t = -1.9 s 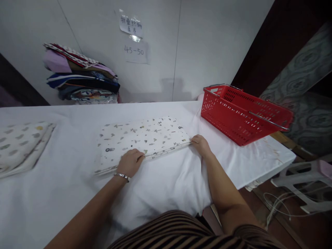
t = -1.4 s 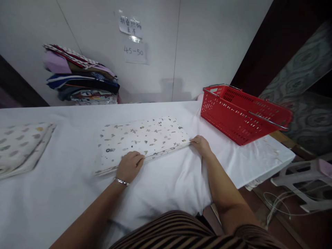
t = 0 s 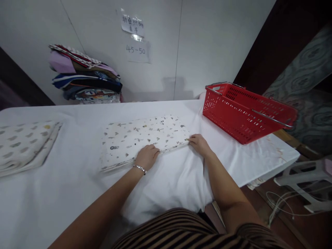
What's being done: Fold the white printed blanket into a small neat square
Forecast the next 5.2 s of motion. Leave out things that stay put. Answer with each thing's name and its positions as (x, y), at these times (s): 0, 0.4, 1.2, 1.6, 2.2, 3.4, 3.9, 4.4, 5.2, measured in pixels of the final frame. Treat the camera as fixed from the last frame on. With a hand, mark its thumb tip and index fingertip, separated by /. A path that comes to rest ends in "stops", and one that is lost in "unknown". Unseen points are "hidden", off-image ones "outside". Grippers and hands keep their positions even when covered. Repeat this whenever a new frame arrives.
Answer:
white printed blanket: (146, 138) (146, 137) (147, 138) (147, 137) (146, 137) (145, 139) (151, 138) (145, 142) (140, 143)
left hand: (159, 152)/(159, 153) (160, 153)/(160, 152) (159, 150)/(158, 152) (161, 154)/(159, 152) (159, 152)/(159, 151) (156, 156)/(161, 153) (136, 165)/(137, 164) (99, 176)/(100, 171) (102, 177)/(103, 179)
right hand: (190, 142)/(186, 140) (190, 141)/(186, 140) (191, 140)/(187, 139) (194, 140)/(190, 136) (191, 136)/(191, 137) (190, 138)/(194, 142) (191, 140)/(196, 142) (127, 163)/(126, 165) (106, 171)/(109, 173)

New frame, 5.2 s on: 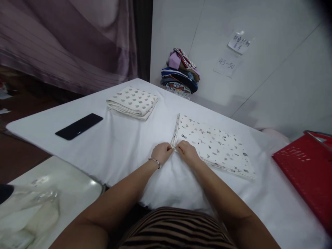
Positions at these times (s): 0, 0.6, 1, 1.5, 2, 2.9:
left hand: (172, 149)/(171, 151) (173, 149)/(171, 152) (175, 146)/(174, 150) (171, 142)/(169, 144) (174, 146)/(170, 146) (174, 146)/(172, 143)

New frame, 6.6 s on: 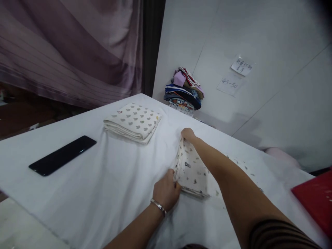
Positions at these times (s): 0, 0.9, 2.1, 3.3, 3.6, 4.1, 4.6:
white printed blanket: (203, 174) (224, 174) (217, 174) (219, 175) stops
left hand: (175, 183)/(174, 175) (176, 178)/(173, 171) (180, 177)/(172, 168) (180, 177)/(173, 168) (180, 178)/(173, 169) (179, 178)/(173, 169) (174, 174)/(167, 164)
right hand: (181, 136)/(182, 133) (177, 154)/(180, 146) (289, 220)/(283, 216) (273, 216)/(285, 229) (272, 212)/(282, 224) unknown

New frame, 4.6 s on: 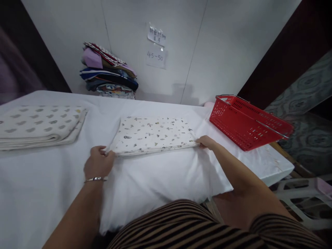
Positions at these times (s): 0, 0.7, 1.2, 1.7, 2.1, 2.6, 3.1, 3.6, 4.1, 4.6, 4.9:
left hand: (113, 152)/(104, 149) (120, 150)/(116, 146) (168, 152)/(168, 152) (169, 150)/(168, 151) (169, 150)/(168, 151) (169, 148)/(167, 151) (169, 148)/(167, 150) (170, 152)/(170, 156) (171, 151)/(170, 154) (175, 150)/(175, 154) (175, 151)/(176, 152)
right hand: (195, 143)/(198, 144) (196, 147)/(196, 147) (184, 150)/(182, 151) (185, 149)/(183, 151) (185, 150)/(184, 151) (184, 151)/(182, 151) stops

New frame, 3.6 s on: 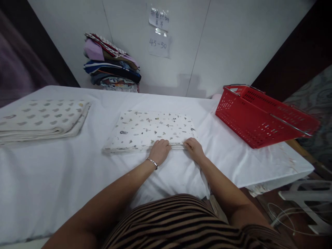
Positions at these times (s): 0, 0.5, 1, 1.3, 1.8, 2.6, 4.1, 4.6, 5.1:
left hand: (169, 148)/(169, 151) (170, 147)/(169, 149) (175, 146)/(174, 149) (174, 146)/(175, 148) (175, 146)/(176, 147) (181, 145)/(180, 145) (183, 142)/(183, 144) (185, 147)/(186, 145) (187, 147)/(185, 146)
right hand: (185, 143)/(183, 145) (185, 143)/(183, 145) (185, 143)/(182, 143) (184, 145)/(181, 145) (184, 143)/(182, 143) (193, 146)/(189, 143) (190, 147)/(188, 147) stops

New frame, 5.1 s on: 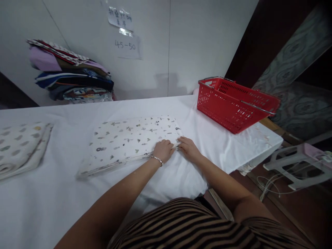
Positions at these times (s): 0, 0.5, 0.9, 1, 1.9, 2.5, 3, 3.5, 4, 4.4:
left hand: (174, 149)/(172, 148) (176, 146)/(173, 147) (175, 145)/(172, 147) (175, 145)/(172, 147) (180, 146)/(178, 146) stops
right hand: (179, 148)/(178, 148) (180, 146)/(178, 145) (189, 147)/(185, 144) (189, 147)/(185, 144) (187, 146)/(187, 144) (189, 145)/(189, 147) (188, 146)/(187, 147) (184, 142)/(189, 145) (182, 144)/(187, 145) (184, 141)/(186, 142)

